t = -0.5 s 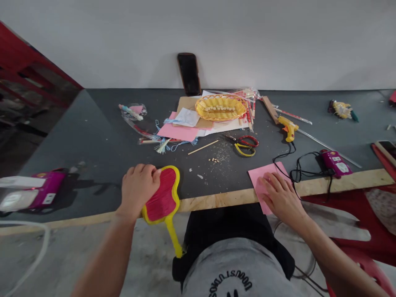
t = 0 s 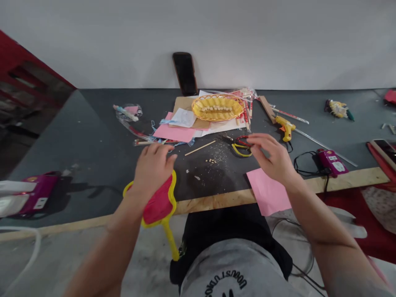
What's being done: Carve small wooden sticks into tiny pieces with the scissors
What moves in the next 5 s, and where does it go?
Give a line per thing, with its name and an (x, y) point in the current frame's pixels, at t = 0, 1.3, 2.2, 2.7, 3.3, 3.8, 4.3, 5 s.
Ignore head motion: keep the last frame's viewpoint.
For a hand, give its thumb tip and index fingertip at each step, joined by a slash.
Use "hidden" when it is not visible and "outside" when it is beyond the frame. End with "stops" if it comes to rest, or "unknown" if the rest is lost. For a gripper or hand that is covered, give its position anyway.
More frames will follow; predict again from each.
scissors with red and yellow handles: (237, 145) (237, 145) (227, 136) (219, 144) stops
thin wooden stick: (200, 148) (215, 148) (198, 138) (201, 140) stops
left hand: (173, 156)/(173, 150) (215, 147)/(215, 147) (203, 134)/(203, 142) (207, 137)/(208, 138) (209, 138)/(208, 146) (209, 138)/(203, 149) (209, 137)/(204, 149) (208, 140)/(206, 145)
right hand: (253, 147)/(246, 142) (223, 141)/(221, 146) (230, 141)/(229, 129) (218, 153)/(216, 137) stops

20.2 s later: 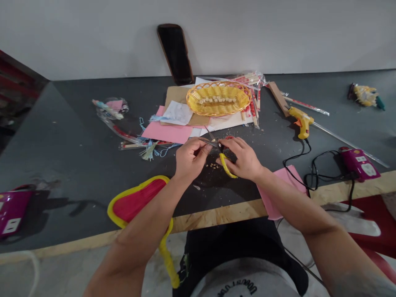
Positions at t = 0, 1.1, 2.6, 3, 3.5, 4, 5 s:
right hand: (218, 159)/(217, 143) (213, 163)/(222, 149) (216, 162)/(225, 153) (214, 163)/(222, 150) stops

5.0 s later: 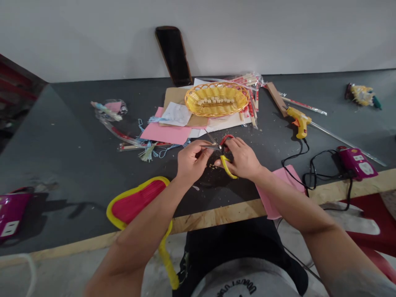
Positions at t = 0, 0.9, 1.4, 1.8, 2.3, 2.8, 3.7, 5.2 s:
scissors with red and yellow handles: (223, 151) (223, 153) (223, 153) (223, 154) (225, 149) (236, 144) (237, 138) (240, 134)
thin wooden stick: (206, 147) (206, 147) (205, 147) (205, 147) (202, 144) (198, 142) (206, 147) (211, 150)
left hand: (212, 146)/(214, 150) (211, 147)/(212, 153) (211, 147)/(213, 153) (211, 147)/(213, 151) (208, 144)/(210, 144) (203, 141)/(204, 140) (210, 145)/(212, 144) (213, 150)/(217, 149)
right hand: (214, 161)/(222, 150) (214, 162)/(223, 151) (212, 165)/(221, 154) (212, 163)/(219, 159) (215, 158)/(224, 149) (233, 148)/(238, 141) (239, 141)/(242, 139) (221, 149)/(224, 154)

